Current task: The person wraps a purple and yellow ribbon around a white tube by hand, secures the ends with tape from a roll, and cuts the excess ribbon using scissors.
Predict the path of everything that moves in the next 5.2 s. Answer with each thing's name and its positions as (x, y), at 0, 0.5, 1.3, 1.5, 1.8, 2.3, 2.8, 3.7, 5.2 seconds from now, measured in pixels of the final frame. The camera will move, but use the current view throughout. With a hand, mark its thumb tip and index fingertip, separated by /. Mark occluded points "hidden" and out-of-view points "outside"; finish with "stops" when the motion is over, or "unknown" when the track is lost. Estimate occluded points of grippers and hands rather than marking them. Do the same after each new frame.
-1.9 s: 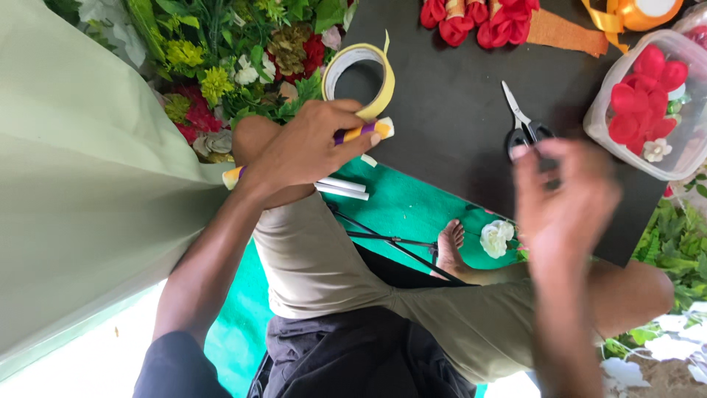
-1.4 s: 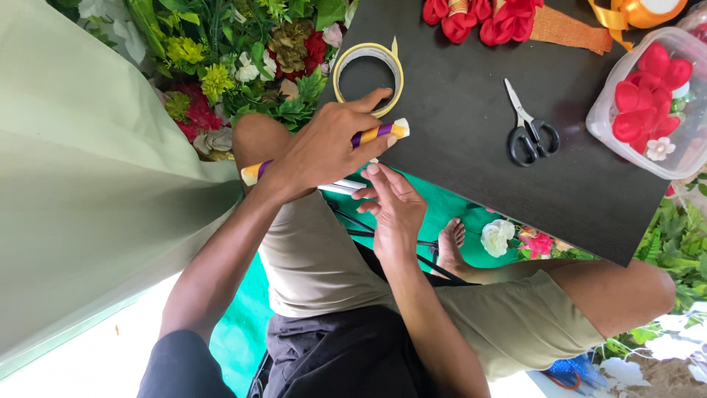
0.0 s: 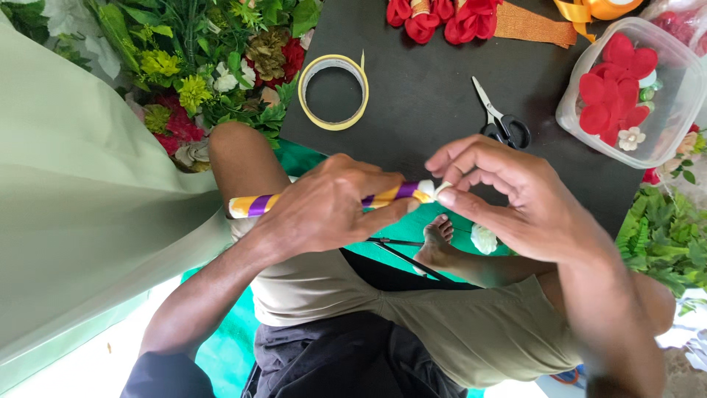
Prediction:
purple and yellow ribbon-wrapped tube: (331, 200) (371, 182) (365, 182) (365, 182) (361, 186) (351, 183) (345, 181) (351, 178) (502, 81)
small piece of pale tape: (441, 189) (459, 169) (446, 170) (445, 169) (441, 172) (434, 171) (432, 160) hidden hidden
left hand: (415, 205)/(392, 209) (442, 192)/(412, 201) (436, 189)/(387, 201) (437, 187)/(398, 201) (431, 193)/(406, 199) (418, 189)/(395, 189) (417, 183)/(397, 177) (420, 184)/(407, 162) (414, 152)/(383, 124)
right hand: (443, 201)/(443, 196) (452, 184)/(453, 183) (443, 187)/(450, 185) (441, 187)/(451, 182) (437, 191)/(441, 184) (435, 177)/(436, 172) (431, 177)/(425, 159) (430, 169)/(422, 182) (548, 164)/(538, 150)

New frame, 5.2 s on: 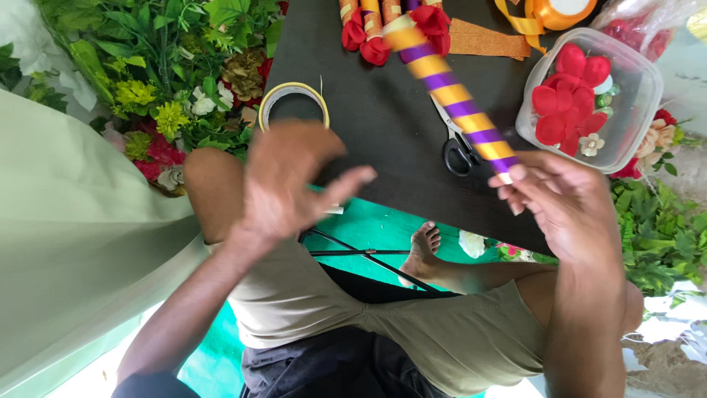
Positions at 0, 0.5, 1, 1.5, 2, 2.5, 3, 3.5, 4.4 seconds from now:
purple and yellow ribbon-wrapped tube: (453, 99) (489, 96) (493, 94) (483, 95) stops
roll of yellow tape: (294, 116) (296, 118) (296, 207) (292, 216) (292, 214) (291, 216) (293, 217) (283, 222) (272, 252)
left hand: (372, 174)/(340, 148) (330, 147)/(287, 72) (305, 234)/(306, 173) (307, 228)/(301, 182) (309, 228)/(303, 182) (308, 230)/(303, 182) (309, 228)/(304, 184) (298, 229)/(303, 188) (281, 246)/(295, 226)
right hand: (509, 174)/(501, 161) (511, 166)/(520, 151) (510, 165)/(536, 148) (409, 171)/(414, 171) (309, 170)/(308, 168) (292, 172)/(305, 171) (307, 179)/(320, 175) (298, 175)/(320, 174) (299, 173)/(319, 173)

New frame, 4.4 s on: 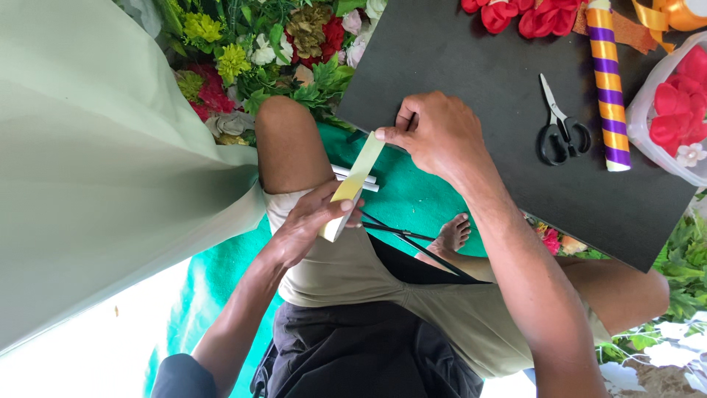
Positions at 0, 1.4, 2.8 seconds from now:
roll of yellow tape: (340, 210) (350, 194) (361, 191)
black-handled scissors: (559, 119) (534, 139) (421, 166)
left hand: (352, 205)/(358, 190) (370, 157)/(378, 153) (377, 148)/(385, 156)
right hand: (380, 134)/(399, 138) (544, 169)/(564, 159) (422, 177)/(459, 193)

